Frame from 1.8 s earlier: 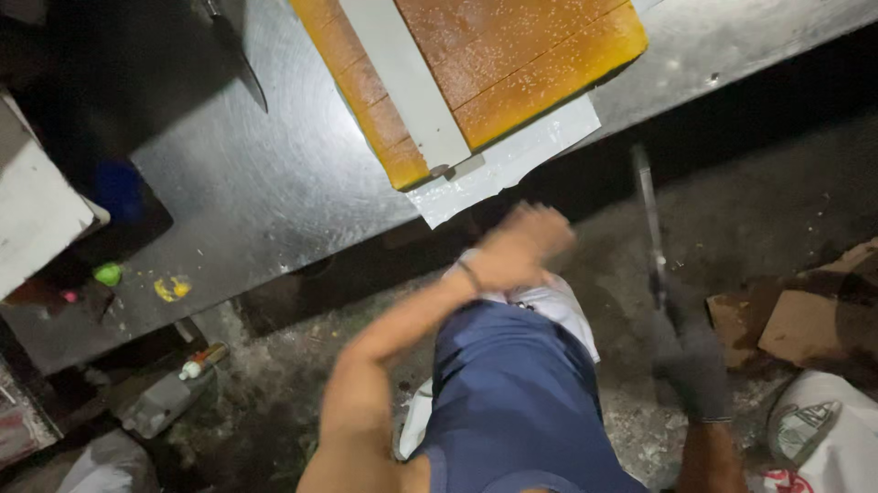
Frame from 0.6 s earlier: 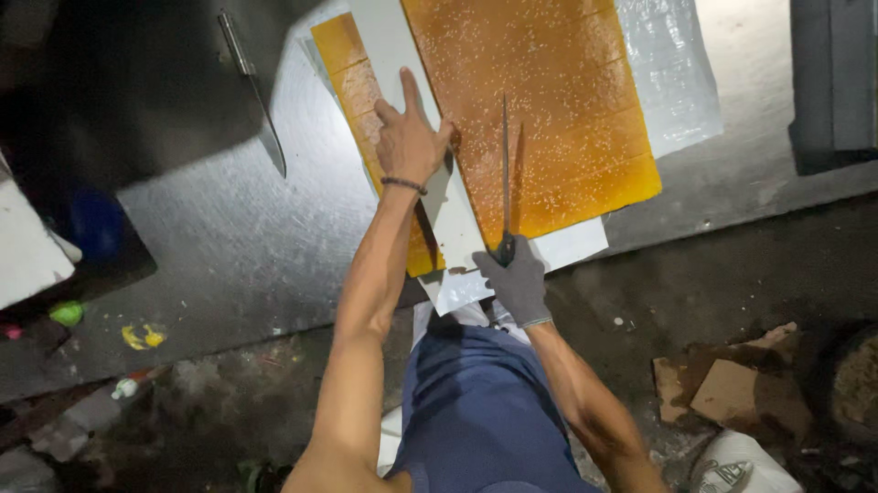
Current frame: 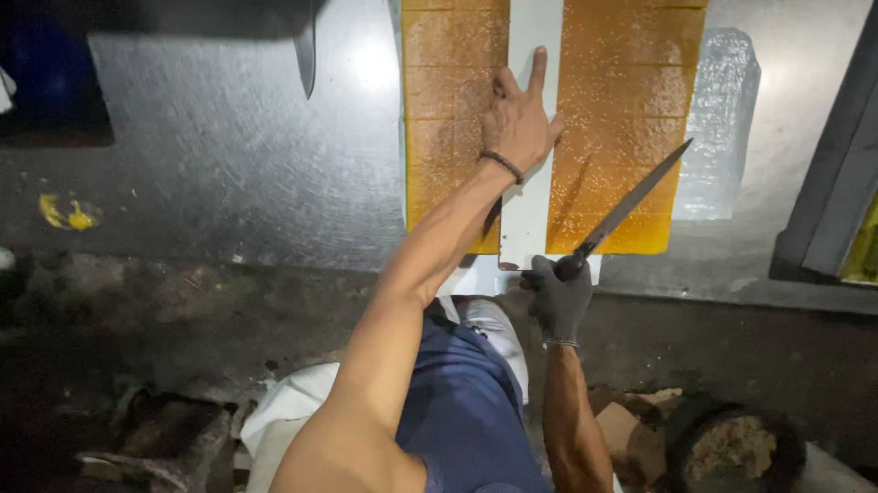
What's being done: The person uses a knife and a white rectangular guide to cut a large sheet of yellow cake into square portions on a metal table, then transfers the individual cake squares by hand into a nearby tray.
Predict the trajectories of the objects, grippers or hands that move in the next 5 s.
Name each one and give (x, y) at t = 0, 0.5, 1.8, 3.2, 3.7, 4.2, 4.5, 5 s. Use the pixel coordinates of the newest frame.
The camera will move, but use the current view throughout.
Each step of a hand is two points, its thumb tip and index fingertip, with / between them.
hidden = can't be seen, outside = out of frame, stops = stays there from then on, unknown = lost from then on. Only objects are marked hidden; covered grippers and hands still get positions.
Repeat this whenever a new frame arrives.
white rectangular cutting guide: (532, 103) (533, 103) (533, 125) (519, 110) (517, 114) (514, 108) (512, 109) (503, 102)
long black-handled knife: (617, 216) (614, 209) (609, 197) (572, 9) (567, 42) (570, 57) (568, 111) (567, 135)
right hand: (538, 259)/(556, 265) (538, 254)/(555, 264) (538, 252)/(554, 257) (560, 88)/(572, 57) (555, 101)/(570, 66) (554, 137)/(566, 112) (555, 174)/(569, 140) (550, 220)/(563, 186)

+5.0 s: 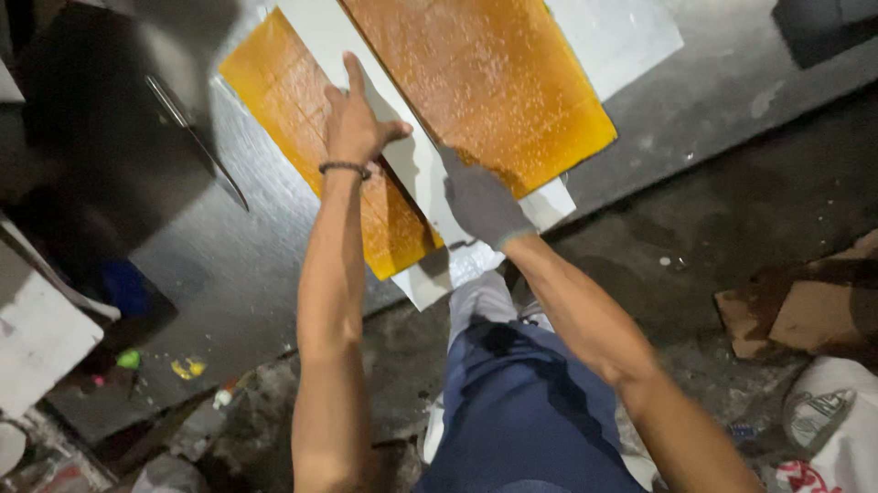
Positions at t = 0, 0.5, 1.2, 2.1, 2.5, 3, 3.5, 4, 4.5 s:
white rectangular cutting guide: (381, 110) (382, 116) (385, 118) (377, 109) (381, 113) (419, 69) (425, 67) (449, 81) (454, 78)
long black-handled knife: (416, 114) (460, 182) (491, 235) (544, 256) (489, 161) (563, 115) (555, 115) (560, 109) (542, 110)
left hand: (409, 135)/(340, 52) (406, 134)/(339, 50) (401, 128)/(340, 48) (402, 119)/(326, 51) (409, 101)/(334, 64) (462, 64)/(375, 23) (470, 63)/(385, 27) (464, 64)/(458, 61) (455, 45)/(460, 47)
right hand: (456, 194)/(451, 155) (484, 238)/(482, 203) (511, 279)/(509, 244) (556, 320)/(565, 289) (473, 238)/(491, 230) (521, 206)/(533, 207) (523, 206)/(540, 201) (530, 201)/(542, 198) (524, 202)/(535, 196)

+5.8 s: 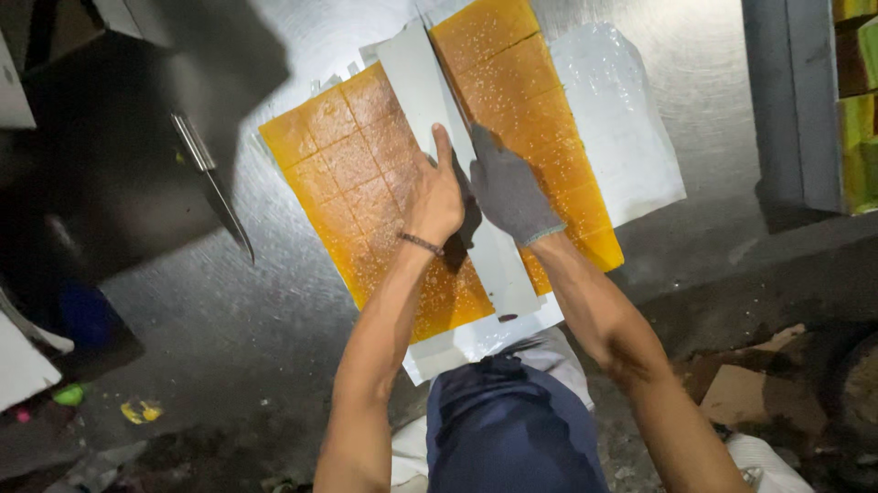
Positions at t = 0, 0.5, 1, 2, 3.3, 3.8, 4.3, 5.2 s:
white rectangular cutting guide: (460, 171) (459, 172) (456, 175) (452, 175) (445, 178) (439, 171) (438, 167) (462, 176)
long black-handled knife: (456, 99) (457, 95) (457, 103) (492, 181) (556, 325) (563, 353) (566, 377) (455, 94)
left hand: (445, 189)/(432, 123) (442, 188)/(433, 122) (439, 190)/(428, 121) (465, 194)/(419, 117) (457, 189)/(418, 111) (445, 181)/(408, 109) (447, 180)/(407, 106) (441, 179)/(429, 114)
right hand: (475, 159)/(478, 122) (470, 158)/(474, 117) (473, 161)/(476, 131) (508, 247)/(510, 216) (560, 359)/(561, 322) (576, 394)/(573, 355) (589, 438)/(587, 401) (470, 156)/(475, 116)

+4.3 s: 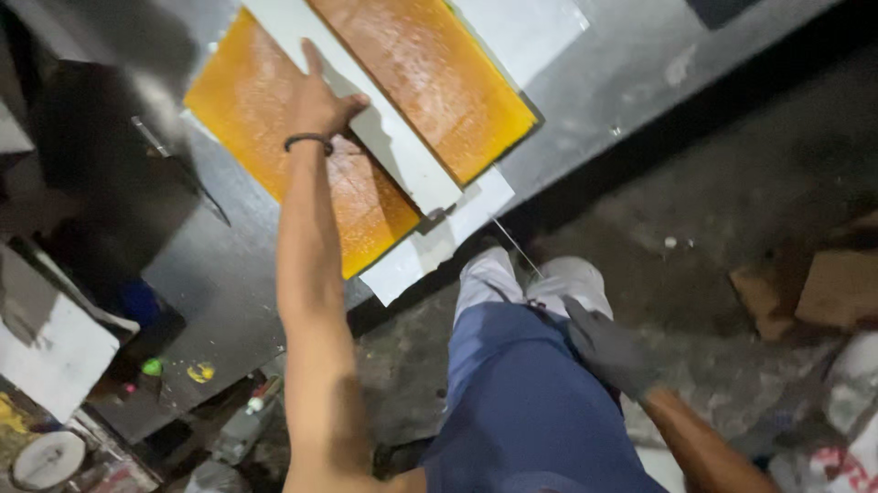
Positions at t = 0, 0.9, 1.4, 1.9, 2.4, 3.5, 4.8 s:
white rectangular cutting guide: (350, 93) (361, 90) (364, 87) (357, 87) (347, 78) (380, 38) (411, 50)
long black-handled knife: (532, 267) (306, 5) (321, 30) (519, 252) (458, 135) (504, 65) (489, 69)
left hand: (363, 103)/(294, 42) (346, 100)/(306, 38) (364, 100)/(307, 40) (378, 101)/(300, 37) (373, 65)/(293, 43) (421, 15)/outside (443, 24)/(417, 16)
right hand: (565, 321)/(562, 287) (342, 61)/(337, 20) (361, 84)/(360, 64) (545, 302)/(541, 263) (470, 216)/(491, 199) (485, 162)/(498, 156) (482, 164)/(496, 158)

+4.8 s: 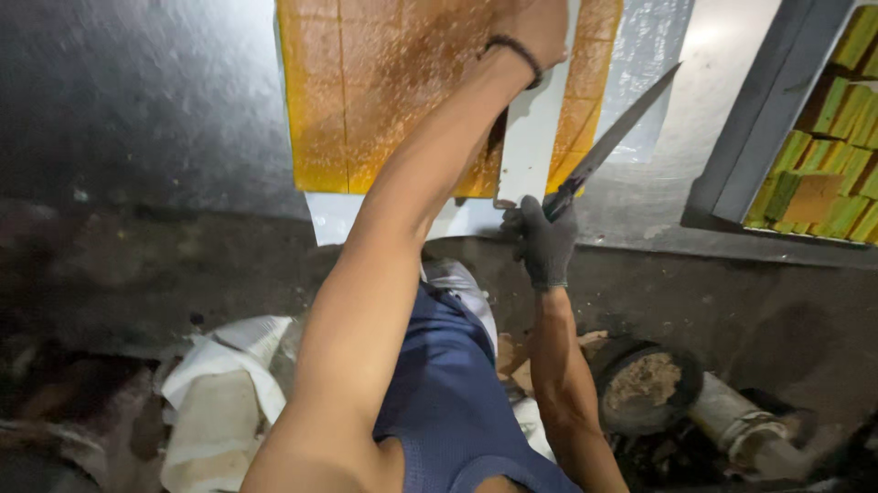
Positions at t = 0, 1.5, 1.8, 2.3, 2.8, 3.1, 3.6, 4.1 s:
white rectangular cutting guide: (543, 48) outside (552, 4) (536, 19) (538, 17) (541, 19) (524, 27) (525, 33)
long black-handled knife: (606, 145) outside outside outside outside outside outside (582, 75)
left hand: (563, 49)/(551, 17) (563, 63)/outside (563, 61)/outside (529, 61)/outside (514, 42)/outside (515, 34)/outside (497, 35)/outside (536, 63)/outside
right hand: (530, 200)/(541, 203) (576, 6)/outside (593, 2)/outside (571, 12)/outside outside outside (579, 29)/outside (568, 134)/(577, 101)

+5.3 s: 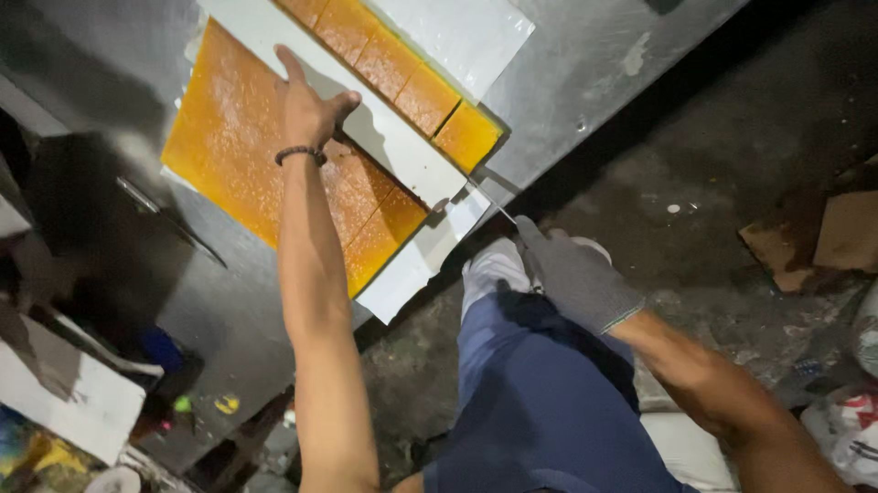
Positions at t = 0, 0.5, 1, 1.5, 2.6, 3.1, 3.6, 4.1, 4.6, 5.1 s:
white rectangular cutting guide: (336, 96) (333, 89) (334, 95) (336, 90) (337, 97) (250, 322) (216, 326) stops
long black-handled knife: (505, 215) (532, 231) (306, 33) outside (573, 299) (358, 305) (207, 310) (227, 310) stops
yellow cake square: (468, 137) (468, 137) (468, 137) (468, 137) (468, 137) (468, 137) (468, 137) (468, 137) (462, 137) (393, 218)
left hand: (354, 96)/(269, 39) (352, 96)/(269, 48) (356, 96)/(276, 49) (352, 100)/(283, 48) (366, 61)/(274, 50) (304, 315)/(247, 313) (254, 324)/(219, 332) (358, 285)/(340, 278) (439, 235)/(420, 217) (368, 242)/(369, 207)
right hand: (534, 255)/(521, 210) (566, 285)/(560, 245) (370, 102)/(358, 55) (307, 46)/(306, 13) (598, 323)/(610, 281) (377, 338)/(354, 307) (296, 326)/(268, 304) (476, 120)/(505, 82) (463, 142)/(482, 67) (460, 155)/(455, 119)

